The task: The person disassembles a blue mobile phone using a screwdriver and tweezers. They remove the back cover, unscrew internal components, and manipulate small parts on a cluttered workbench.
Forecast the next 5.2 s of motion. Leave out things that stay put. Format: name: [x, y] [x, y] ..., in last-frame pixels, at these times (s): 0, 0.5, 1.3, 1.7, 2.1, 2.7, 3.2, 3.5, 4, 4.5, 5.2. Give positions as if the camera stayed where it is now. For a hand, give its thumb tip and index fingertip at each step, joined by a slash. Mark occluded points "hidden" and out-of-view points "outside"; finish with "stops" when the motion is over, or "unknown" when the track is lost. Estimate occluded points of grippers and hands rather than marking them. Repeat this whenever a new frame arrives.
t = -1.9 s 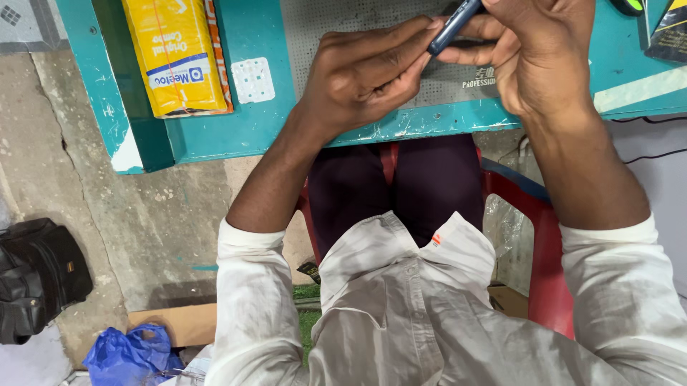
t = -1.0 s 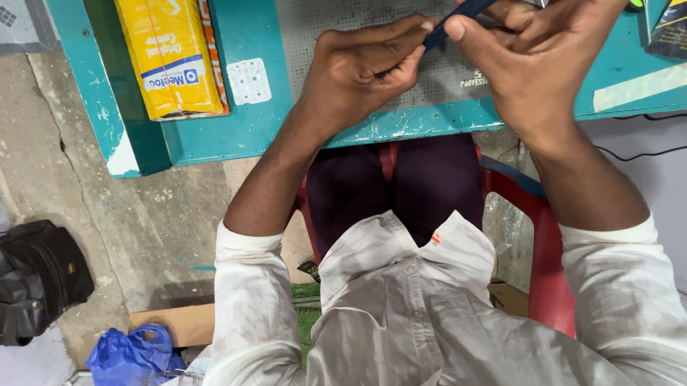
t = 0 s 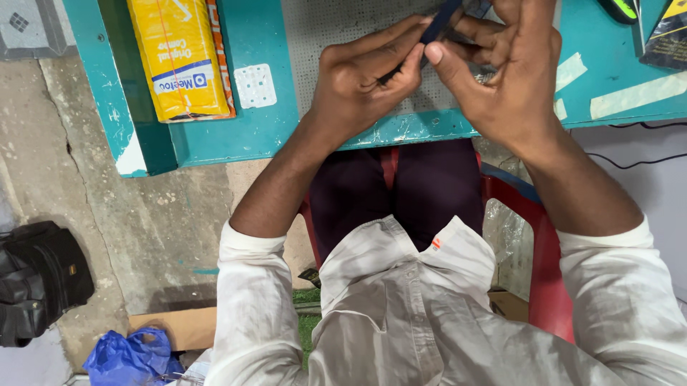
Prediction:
blue keypad mobile phone: [449, 26] [447, 24] [436, 29] [438, 29] [436, 29] [414, 57] [419, 50] [416, 37] [423, 43] [419, 43] [420, 27]
left hand: [423, 57]/[428, 32] [417, 51]/[422, 33] [411, 47]/[419, 25] [411, 45]/[418, 19] [412, 44]/[415, 14] [424, 89]/outside [422, 89]/outside [421, 74]/outside [381, 45]/outside [371, 34]/outside [377, 10]/outside
right hand: [433, 50]/outside [412, 65]/outside [410, 62]/outside [407, 68]/outside [410, 71]/outside [415, 110]/outside [427, 106]/outside [425, 99]/outside [417, 85]/outside [411, 85]/outside [405, 80]/outside

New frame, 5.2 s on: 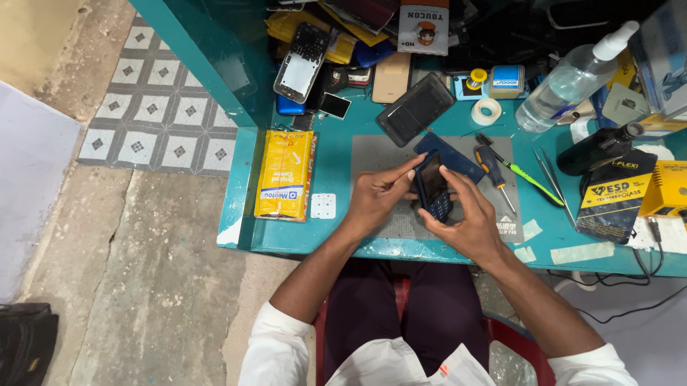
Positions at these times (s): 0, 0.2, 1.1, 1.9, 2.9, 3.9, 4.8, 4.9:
left hand: [413, 175]/[422, 157] [413, 172]/[423, 156] [420, 181]/[426, 150] [417, 174]/[421, 152] [407, 173]/[415, 161] [403, 181]/[409, 170] stops
right hand: [421, 215]/[442, 168] [421, 213]/[442, 167] [421, 209]/[448, 163] [418, 212]/[443, 166] [422, 210]/[446, 173] [435, 200]/[438, 175] [440, 195]/[432, 183] [440, 194]/[432, 184]

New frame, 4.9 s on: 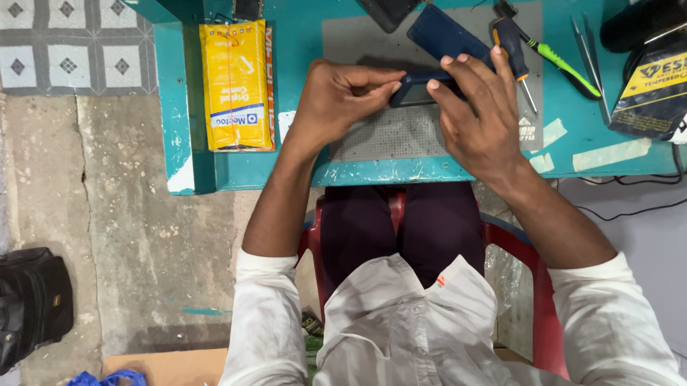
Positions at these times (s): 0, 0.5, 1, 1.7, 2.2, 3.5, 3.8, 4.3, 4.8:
blue keypad mobile phone: [423, 89] [422, 94] [422, 102] [411, 97] [417, 89] [450, 80] stops
left hand: [395, 90]/[400, 72] [395, 89]/[399, 76] [405, 150]/[423, 74] [411, 117]/[401, 50] [424, 124]/[416, 61] [423, 116]/[432, 99] [426, 118]/[430, 101] [426, 114]/[426, 114] [427, 113]/[430, 107]
right hand: [445, 94]/[432, 83] [442, 99]/[430, 86] [441, 102]/[449, 84] [421, 135]/[426, 87] [437, 109]/[461, 47] [435, 97]/[480, 46] [434, 100]/[482, 49] [435, 100]/[483, 54] [436, 101]/[480, 60]

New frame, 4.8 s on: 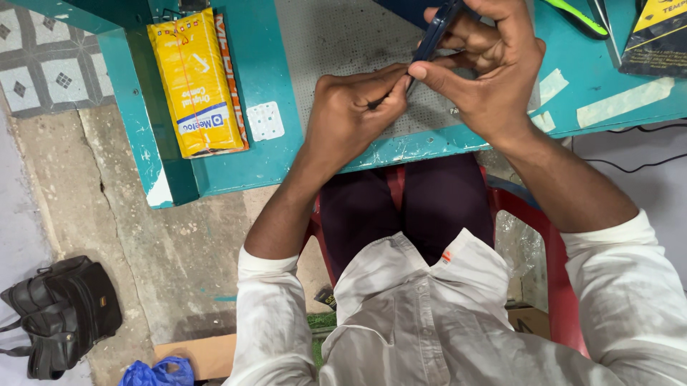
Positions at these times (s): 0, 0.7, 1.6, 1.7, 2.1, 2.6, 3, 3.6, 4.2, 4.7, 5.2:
blue keypad mobile phone: [432, 40] [425, 44] [415, 56] [413, 56] [408, 58] [405, 58] [405, 62] [405, 63] [459, 57] [455, 57] [431, 23]
left hand: [407, 83]/[410, 75] [404, 86]/[412, 58] [394, 104]/[397, 60] [390, 103]/[394, 62] [389, 102]/[391, 62] [391, 100]/[390, 63] [389, 99]/[392, 62] [389, 103]/[390, 63] [399, 127]/[368, 81] [406, 136]/[368, 84] [380, 110]/[362, 73]
right hand: [417, 65]/[461, 6] [419, 67]/[462, 8] [425, 53]/[442, 32] [424, 54]/[438, 40] [420, 47]/[442, 55] [421, 39]/[450, 64] [421, 36]/[446, 64] [433, 45]/[442, 56] [508, 58]/[521, 27] [499, 60]/[503, 26] [453, 24]/outside

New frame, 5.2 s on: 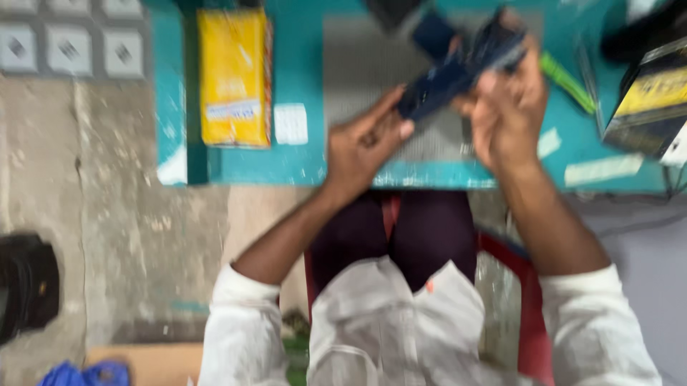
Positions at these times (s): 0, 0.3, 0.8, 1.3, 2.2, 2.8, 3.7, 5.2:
blue keypad mobile phone: [459, 73] [455, 88] [442, 98] [442, 91] [442, 76] [439, 82] [424, 93] [396, 105]
left hand: [399, 137]/[387, 104] [406, 143]/[399, 103] [416, 151]/[405, 101] [417, 146]/[408, 105] [407, 129]/[397, 90] [397, 123]/[400, 99] [418, 147]/[391, 79] [380, 123]/[361, 67]
right hand: [484, 75]/[504, 23] [479, 94]/[496, 33] [447, 112]/[480, 37] [438, 116]/[481, 41] [432, 114]/[491, 45] [434, 103]/[481, 56] [445, 89]/[438, 63] [406, 137]/[432, 98]

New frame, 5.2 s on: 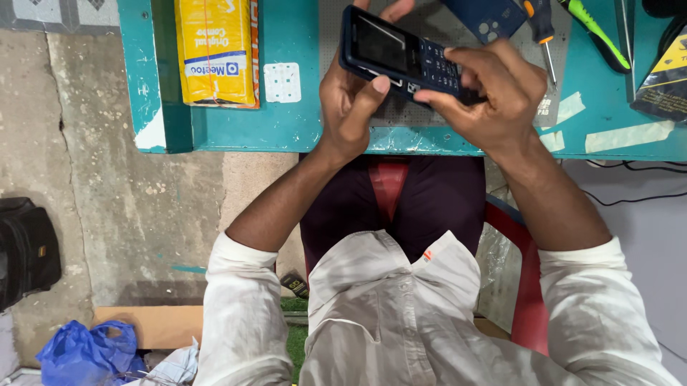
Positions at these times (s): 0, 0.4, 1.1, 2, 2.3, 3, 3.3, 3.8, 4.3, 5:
blue keypad mobile phone: [406, 60] [409, 51] [422, 85] [410, 63] [410, 64] [410, 63] [414, 67] [416, 69] [425, 63] [456, 35]
left hand: [386, 82]/[365, 10] [377, 85]/[390, 57] [423, 120]/[416, 45] [427, 88]/[432, 63] [421, 87]/[434, 60] [430, 91]/[442, 76] [426, 87]/[428, 64] [432, 110]/[402, 44] [439, 111]/[414, 68] [430, 87]/[431, 42]
right hand: [415, 100]/[449, 52] [407, 111]/[435, 36] [418, 99]/[421, 38] [463, 88]/[465, 76] [465, 83]/[463, 72] [465, 86]/[468, 79] [487, 60]/[475, 52] [432, 78]/[439, 15] [442, 58]/[431, 20] [493, 19]/[452, 41]

